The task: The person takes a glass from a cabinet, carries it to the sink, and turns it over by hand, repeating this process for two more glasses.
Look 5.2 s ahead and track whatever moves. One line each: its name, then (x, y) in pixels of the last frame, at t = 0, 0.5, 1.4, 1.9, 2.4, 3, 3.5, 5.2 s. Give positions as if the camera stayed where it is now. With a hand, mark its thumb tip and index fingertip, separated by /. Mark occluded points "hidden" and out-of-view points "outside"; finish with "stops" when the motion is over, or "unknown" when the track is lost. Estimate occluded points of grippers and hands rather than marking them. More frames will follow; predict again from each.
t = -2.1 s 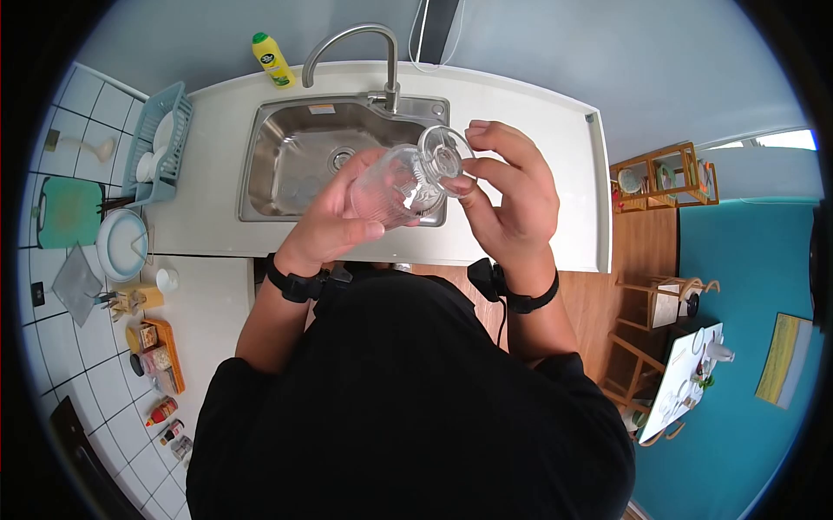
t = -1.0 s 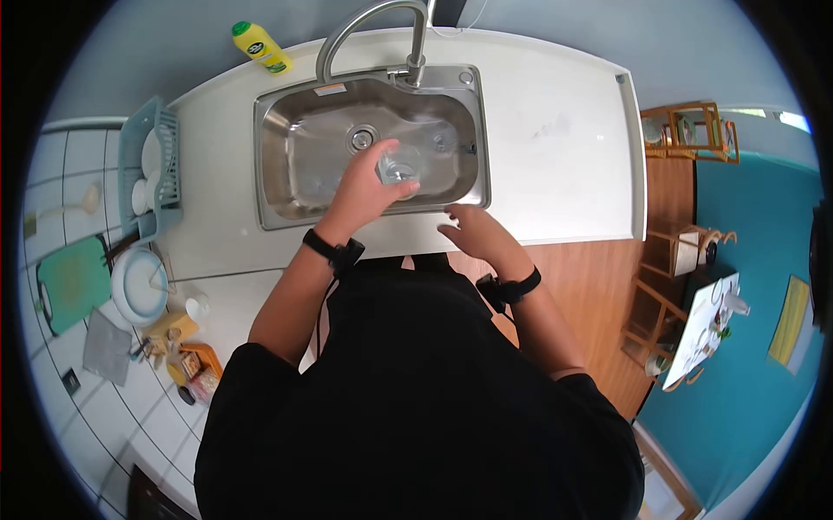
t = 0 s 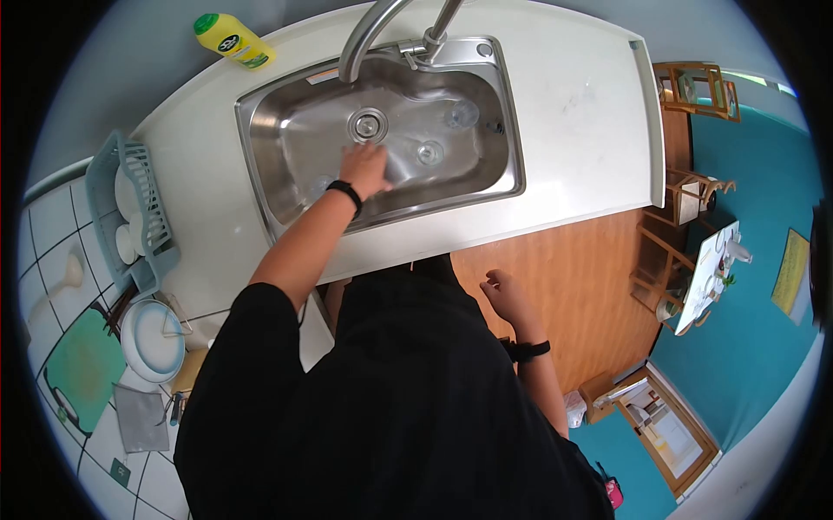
diamond-pattern glass tumbler: (327, 185) (365, 175) (452, 311) (456, 328) (461, 323) (507, 276) (592, 355) (620, 452)
left hand: (385, 184)/(381, 154) (369, 181)/(360, 153) (375, 218)/(438, 242) (377, 221)/(457, 232) (371, 227)/(455, 239) (485, 334)/(469, 240) (584, 394)/(621, 318) (615, 448)/(621, 448)
right hand: (484, 284)/(489, 275) (479, 280)/(484, 267) (444, 373)/(552, 269) (435, 385)/(572, 316) (448, 372)/(556, 309) (536, 223)/(462, 248) (597, 318)/(558, 313) (534, 402)/(535, 400)

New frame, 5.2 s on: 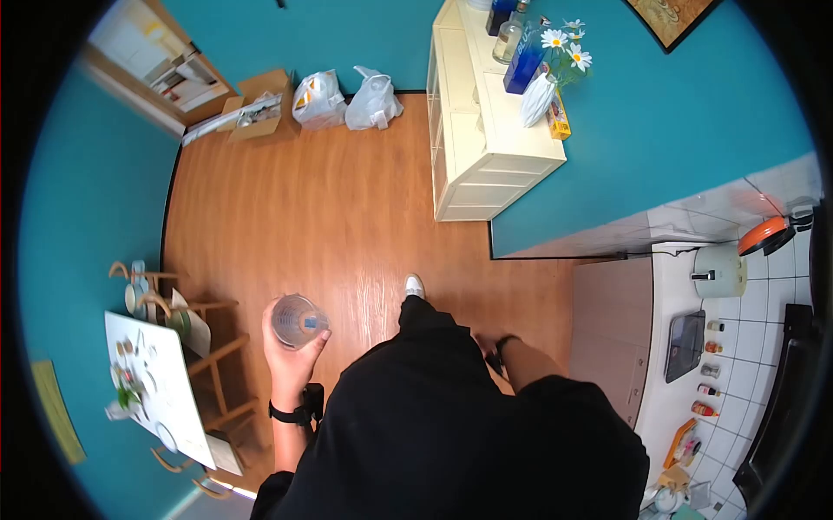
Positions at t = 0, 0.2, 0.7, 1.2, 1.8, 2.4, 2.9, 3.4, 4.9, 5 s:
diamond-pattern glass tumbler: (299, 321) (270, 224) (284, 67) (404, 16) (463, 55) (471, 71) (471, 74) (471, 73) hidden hidden
left hand: (327, 336)/(286, 301) (294, 240)/(257, 206) (290, 80)/(283, 61) (398, 28)/(410, 16) (458, 63)/(469, 58) (470, 73)/(474, 73) (472, 75)/(478, 75) (439, 69)/(450, 66) (442, 357)/(437, 355) (451, 425)/(449, 421)
right hand: (476, 336)/(475, 342) (431, 227)/(432, 234) (429, 216)/(429, 219) (406, 173)/(404, 175) (439, 69)/(451, 78) (439, 68)/(451, 77) (418, 84)/(419, 89) (307, 140)/(307, 144) (271, 353)/(275, 353) (288, 383)/(291, 383)

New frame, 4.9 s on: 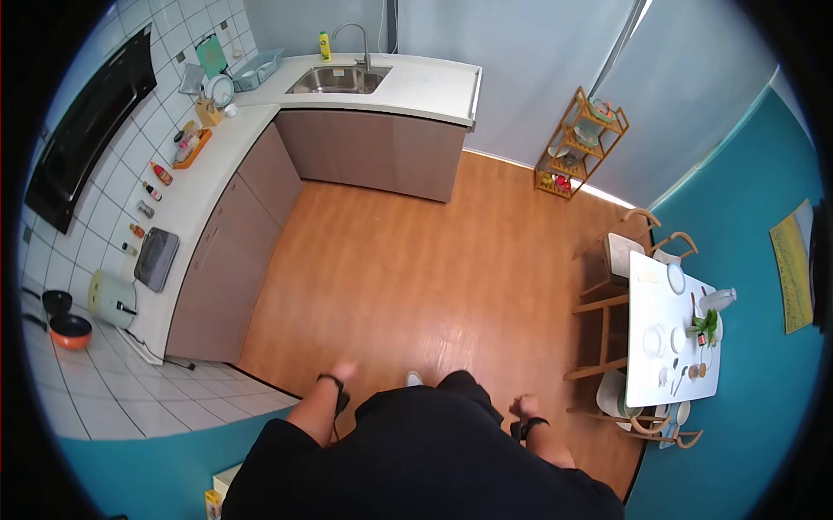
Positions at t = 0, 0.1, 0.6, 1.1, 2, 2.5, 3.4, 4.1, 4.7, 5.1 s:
chipped diamond-pattern glass tumbler: hidden hidden (371, 91) (371, 91) (371, 91) (373, 89) (338, 26) (338, 23) stops
left hand: (354, 362)/(358, 365) (356, 303)/(358, 307) (318, 314)/(315, 323) (288, 247)/(285, 253) (265, 154)/(265, 158) (277, 104)/(277, 107) (325, 30)/(332, 23) (329, 27)/(337, 30) (334, 20)/(339, 24) (322, 11)/(333, 19)
right hand: (519, 398)/(514, 398) (509, 370)/(505, 370) (464, 263)/(464, 265) (373, 142)/(373, 144) (365, 86)/(371, 89) (368, 91)/(372, 95) (349, 27)/(345, 28) (343, 20)/(345, 18) (332, 17)/(332, 14) (344, 14)/(345, 19)

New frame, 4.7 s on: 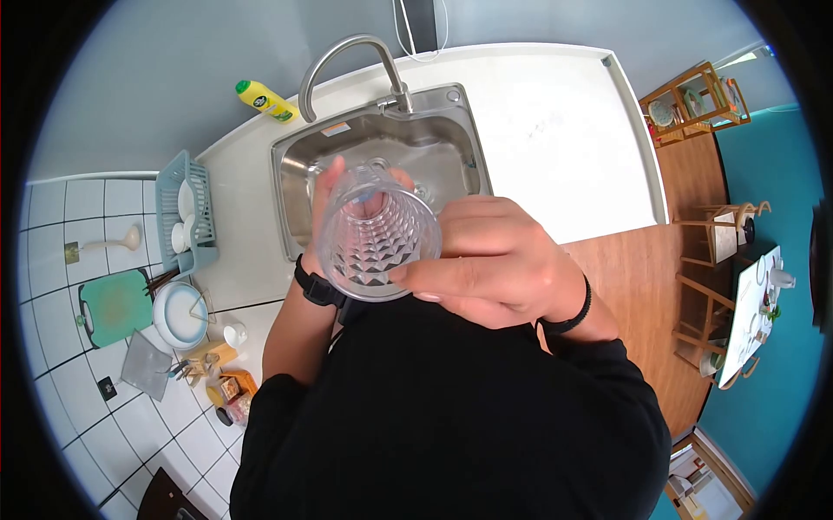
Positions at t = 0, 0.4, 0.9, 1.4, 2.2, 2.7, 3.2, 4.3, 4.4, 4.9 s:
chipped diamond-pattern glass tumbler: (376, 231) (376, 177) (389, 192) (415, 212) (409, 194) (361, 189) (370, 195) (437, 160) stops
left hand: (328, 151)/(401, 193) (247, 174)/(316, 143) (409, 262)/(324, 173) (443, 267)/(366, 189) (392, 257)/(351, 197) (321, 200)/(366, 222) (319, 204)/(354, 216) (327, 240)/(322, 239) (329, 226)/(319, 221) (338, 220)/(327, 201)
right hand: (424, 290)/(407, 280) (480, 229)/(445, 192) (455, 142)/(399, 132) (431, 172)/(384, 192) (467, 144)/(428, 153) (391, 207)/(371, 167) (396, 168)/(393, 180) (439, 170)/(441, 163) (438, 178)/(439, 169) (456, 262)/(459, 257)

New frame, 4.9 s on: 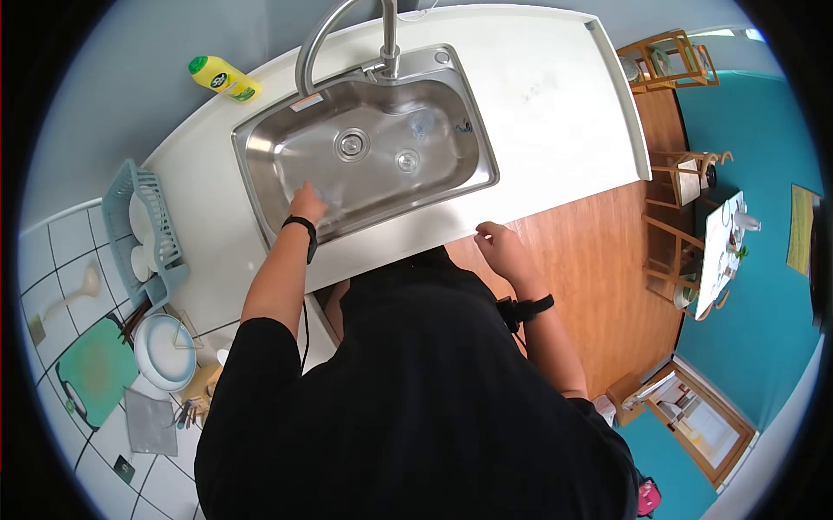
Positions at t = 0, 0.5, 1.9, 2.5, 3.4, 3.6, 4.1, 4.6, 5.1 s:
diamond-pattern glass tumbler: (320, 196) (297, 205) (272, 301) (251, 268) (288, 302) (321, 277) (602, 377) (661, 388) (671, 410)
left hand: (323, 204)/(306, 185) (252, 217)/(268, 208) (235, 346)/(236, 264) (188, 261)/(234, 229) (326, 369)/(228, 304) (358, 367)/(275, 259) (602, 396)/(643, 384) (651, 403)/(673, 385) (668, 410)/(675, 411)
right hand: (481, 237)/(481, 231) (386, 240)/(388, 197) (317, 274)/(295, 297) (299, 298)/(294, 277) (321, 264)/(295, 234) (387, 265)/(346, 261) (630, 379)/(613, 340) (659, 407)/(666, 397) (673, 417)/(673, 415)

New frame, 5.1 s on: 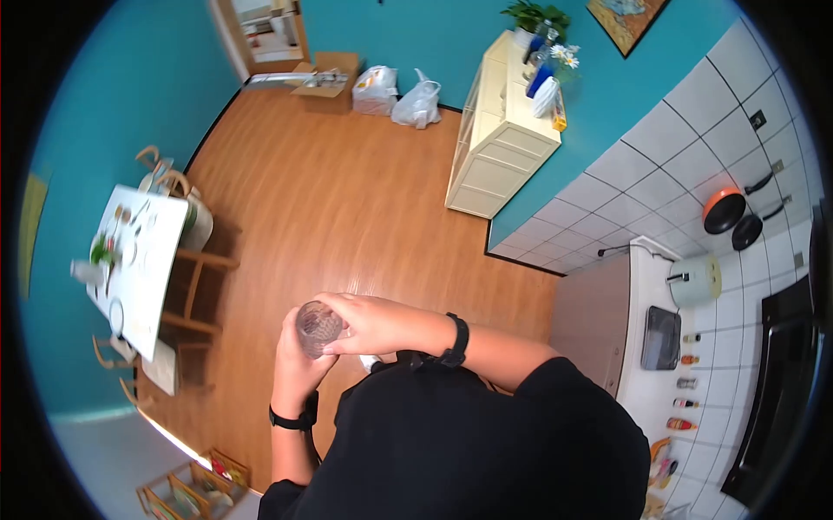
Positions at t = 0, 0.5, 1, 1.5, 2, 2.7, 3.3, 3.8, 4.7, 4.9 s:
diamond-pattern glass tumbler: (320, 328) (351, 130) (371, 53) (431, 32) (480, 52) (505, 85) (505, 85) (505, 85) hidden hidden
left hand: (335, 344)/(305, 305) (359, 141)/(353, 114) (370, 54)/(369, 43) (427, 31)/(435, 28) (479, 50)/(486, 48) (506, 80)/(512, 81) (493, 77)/(500, 74) (413, 88)/(410, 86) (439, 201)/(439, 209) (440, 317)/(436, 315)
right hand: (333, 354)/(317, 308) (352, 123)/(356, 105) (373, 45)/(379, 38) (426, 22)/(437, 23) (470, 46)/(475, 52) (427, 63)/(425, 70) (385, 86)/(380, 90) (364, 122)/(363, 123) (292, 207)/(298, 204) (292, 262)/(298, 261)

